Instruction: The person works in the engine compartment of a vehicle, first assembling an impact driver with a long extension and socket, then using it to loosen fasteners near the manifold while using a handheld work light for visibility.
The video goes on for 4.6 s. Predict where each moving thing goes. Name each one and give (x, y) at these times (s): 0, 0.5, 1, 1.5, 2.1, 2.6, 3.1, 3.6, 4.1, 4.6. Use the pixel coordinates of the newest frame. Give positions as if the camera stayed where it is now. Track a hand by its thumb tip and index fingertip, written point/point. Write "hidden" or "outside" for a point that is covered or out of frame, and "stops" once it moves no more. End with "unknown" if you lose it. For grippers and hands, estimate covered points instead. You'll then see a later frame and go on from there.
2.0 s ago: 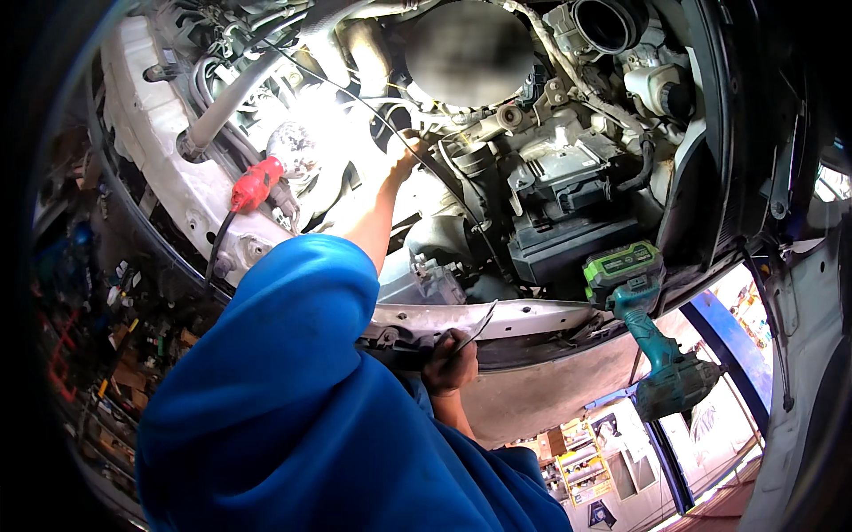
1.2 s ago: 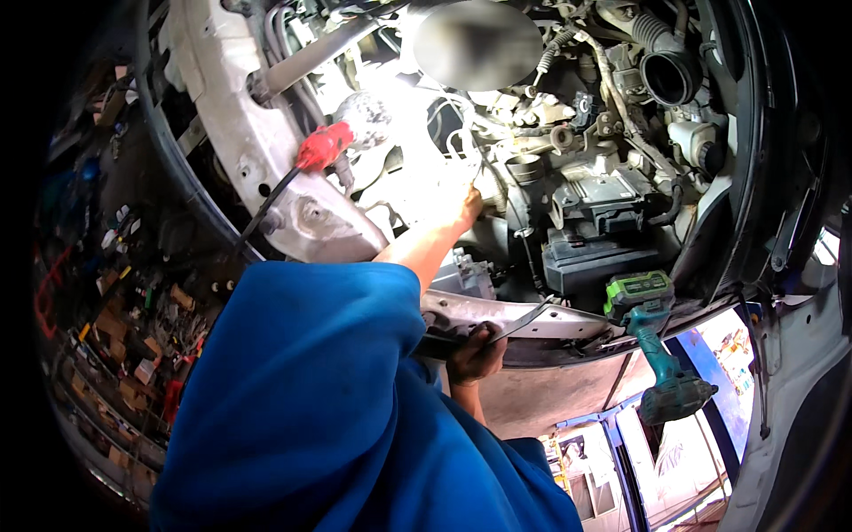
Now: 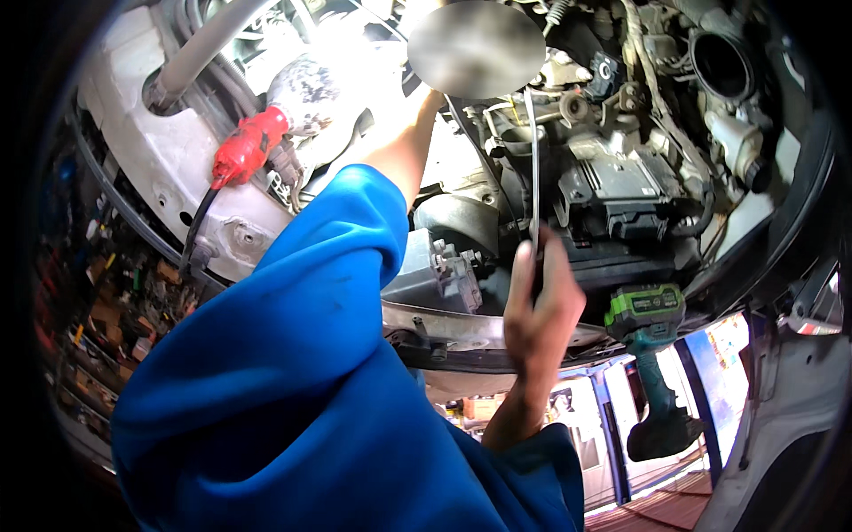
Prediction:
long metal pry tool with dark handle: (535, 199) (542, 162) (529, 149) (525, 149) (514, 154) (521, 128) (491, 77) hidden hidden hidden
left hand: (473, 62)/(464, 66) (475, 56)/(462, 33) (478, 60)/(468, 34) (502, 44)/(469, 20) (500, 13)/(485, 9) (460, 70)/(442, 67) (465, 72)/(453, 72) stops
right hand: (527, 255)/(540, 234) (538, 201)/(541, 201) (524, 189)/(526, 190) (519, 192)/(519, 194) (506, 201)/(507, 205) (529, 163)/(527, 161) (501, 83)/(504, 94) (490, 65)/(496, 77) (445, 79)/(455, 94) (445, 83)/(458, 82)

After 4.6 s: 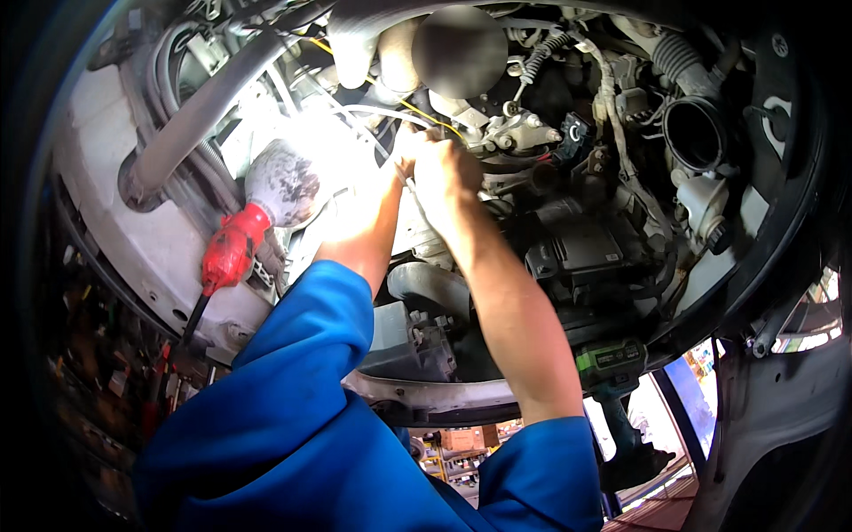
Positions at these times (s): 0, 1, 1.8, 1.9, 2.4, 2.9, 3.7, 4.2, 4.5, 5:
long metal pry tool with dark handle: hidden (444, 136) hidden hidden hidden hidden (454, 148) (484, 291) (481, 356) (451, 398)
left hand: (434, 135)/(429, 123) (440, 126)/(435, 116) (437, 133)/(428, 118) (435, 135)/(426, 120) (434, 143)/(425, 130) (438, 140)/(430, 128) (426, 132)/(420, 122) (405, 130)/(402, 127) (395, 131)/(392, 130) (389, 124)/(384, 126)
right hand: (420, 151)/(432, 148) (454, 157)/(456, 157) (414, 142)/(424, 159) (406, 138)/(420, 161) (435, 128)/(440, 156) (424, 143)/(420, 151) (452, 183)/(455, 186) (479, 348)/(491, 324) (468, 399)/(491, 377) (436, 412)/(462, 391)

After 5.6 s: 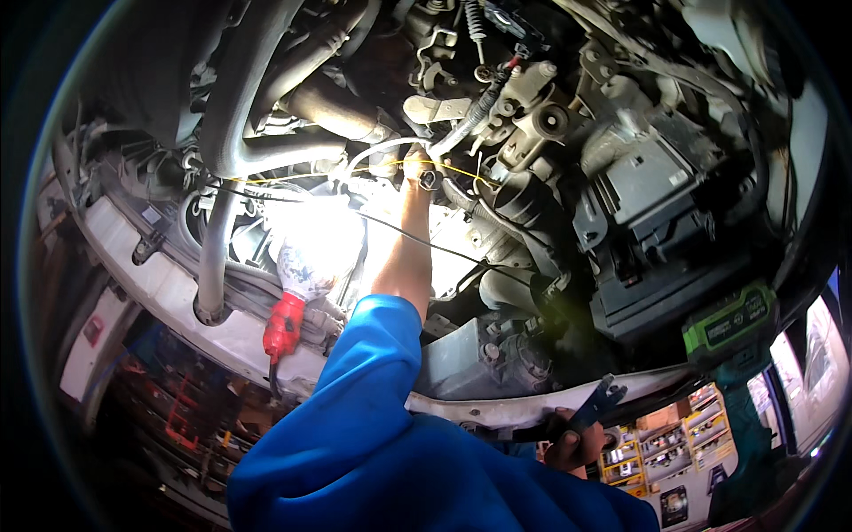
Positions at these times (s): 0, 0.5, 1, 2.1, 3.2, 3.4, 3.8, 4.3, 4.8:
long metal pry tool with dark handle: (588, 410) (616, 423) (620, 439) (631, 418) (412, 152) hidden hidden hidden hidden
left hand: (440, 146)/(435, 152) (426, 141)/(429, 131) (435, 145)/(440, 135) (432, 145)/(439, 147) (452, 141)/(451, 128) (450, 138)/(454, 133) (436, 144)/(440, 140) (438, 134)/(444, 128) (447, 133)/(447, 126)
right hand: (568, 437)/(563, 416) (581, 440)/(584, 420) (589, 432)/(590, 415) (597, 427)/(602, 415) (437, 158)/(441, 153) (442, 140)/(455, 143) (459, 131)/(463, 131) (446, 148)/(437, 141) (462, 142)/(464, 142)

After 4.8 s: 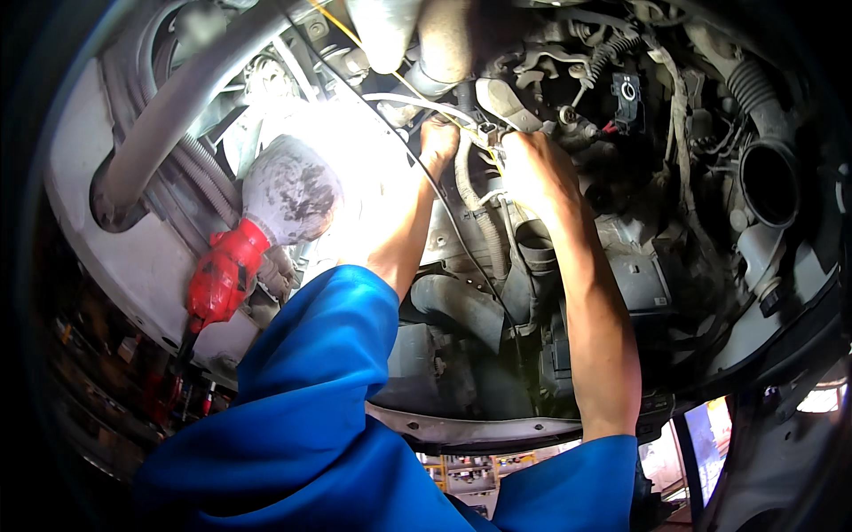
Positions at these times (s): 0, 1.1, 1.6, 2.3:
long metal pry tool with dark handle: hidden hidden (485, 155) (527, 225)
left hand: (454, 118)/(458, 113) (452, 112)/(450, 121) (456, 117)/(455, 121) (422, 110)/(426, 115)
right hand: (506, 152)/(505, 153) (498, 151)/(498, 149) (504, 179)/(498, 172) (522, 295)/(538, 255)

